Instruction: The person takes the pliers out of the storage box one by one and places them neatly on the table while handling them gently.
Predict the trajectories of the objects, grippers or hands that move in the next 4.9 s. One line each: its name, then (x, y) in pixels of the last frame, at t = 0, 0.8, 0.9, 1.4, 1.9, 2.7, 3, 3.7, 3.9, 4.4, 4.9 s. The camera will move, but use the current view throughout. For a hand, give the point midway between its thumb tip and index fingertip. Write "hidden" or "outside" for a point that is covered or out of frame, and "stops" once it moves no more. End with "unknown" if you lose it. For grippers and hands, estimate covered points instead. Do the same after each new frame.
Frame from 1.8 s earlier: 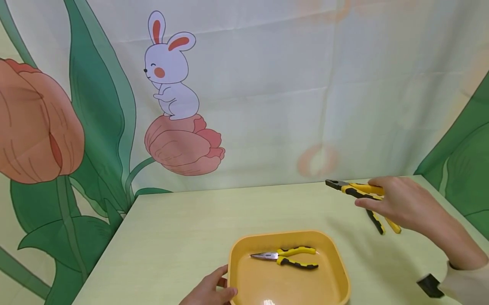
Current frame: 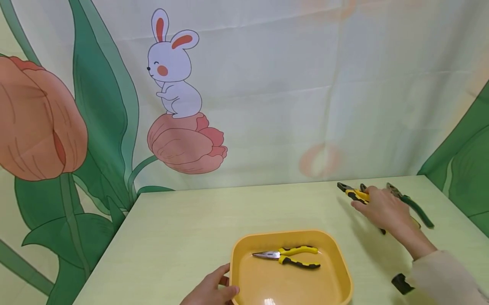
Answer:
yellow and black combination pliers: (355, 196) (351, 199) (350, 200) (347, 200) stops
right hand: (341, 194) (337, 204) (337, 204) (334, 203) (332, 205) (329, 210) stops

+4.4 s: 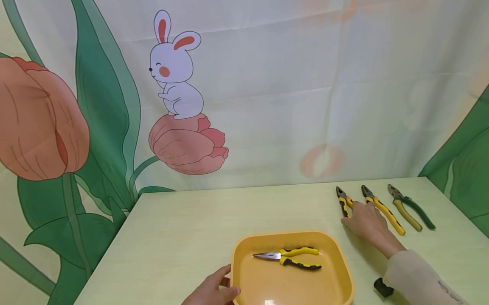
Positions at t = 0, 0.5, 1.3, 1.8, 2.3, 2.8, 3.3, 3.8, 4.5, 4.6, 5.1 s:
right hand: (331, 213) (332, 213) (331, 214) (331, 214) (332, 214) (332, 216) (324, 209) (313, 213) (301, 222) (300, 223) (295, 230)

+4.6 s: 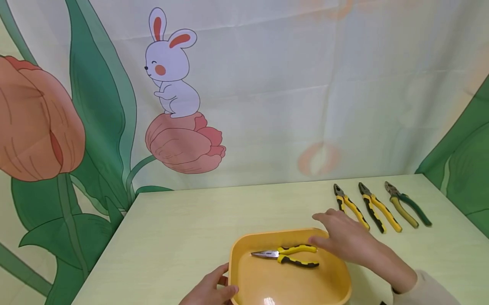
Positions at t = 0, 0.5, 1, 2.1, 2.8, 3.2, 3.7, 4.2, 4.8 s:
right hand: (297, 221) (293, 229) (286, 237) (287, 248) (288, 251) (288, 252) (288, 255) (284, 247) (276, 244)

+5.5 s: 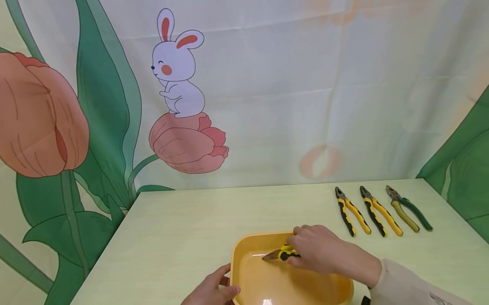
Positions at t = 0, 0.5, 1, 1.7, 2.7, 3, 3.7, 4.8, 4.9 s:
yellow and black needle-nose pliers: (291, 251) (295, 249) (305, 234) (322, 211) (341, 194) (347, 190) (347, 194) (337, 195) (336, 195)
right hand: (281, 245) (287, 243) (293, 229) (309, 212) (323, 191) (326, 188) (327, 191) (317, 194) (316, 194)

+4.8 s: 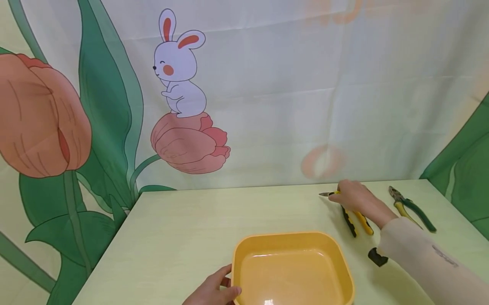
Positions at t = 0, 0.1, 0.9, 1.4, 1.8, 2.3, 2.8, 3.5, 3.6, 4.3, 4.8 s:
yellow and black needle-nose pliers: (339, 196) (338, 196) (332, 198) (329, 201) (327, 203) (325, 205) (323, 207) stops
right hand: (319, 195) (318, 194) (317, 197) (315, 201) (312, 204) (310, 210) (309, 212) (308, 214) stops

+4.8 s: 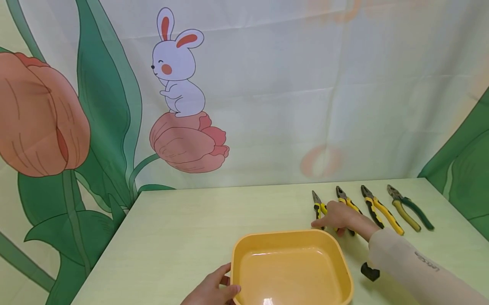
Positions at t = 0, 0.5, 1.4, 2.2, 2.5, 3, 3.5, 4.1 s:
left hand: (235, 262) (235, 262) (235, 263) (234, 262) (235, 262) (230, 255) (219, 242) (203, 233)
right hand: (307, 216) (306, 218) (305, 220) (307, 220) (309, 219) (309, 209) (315, 206) (325, 207)

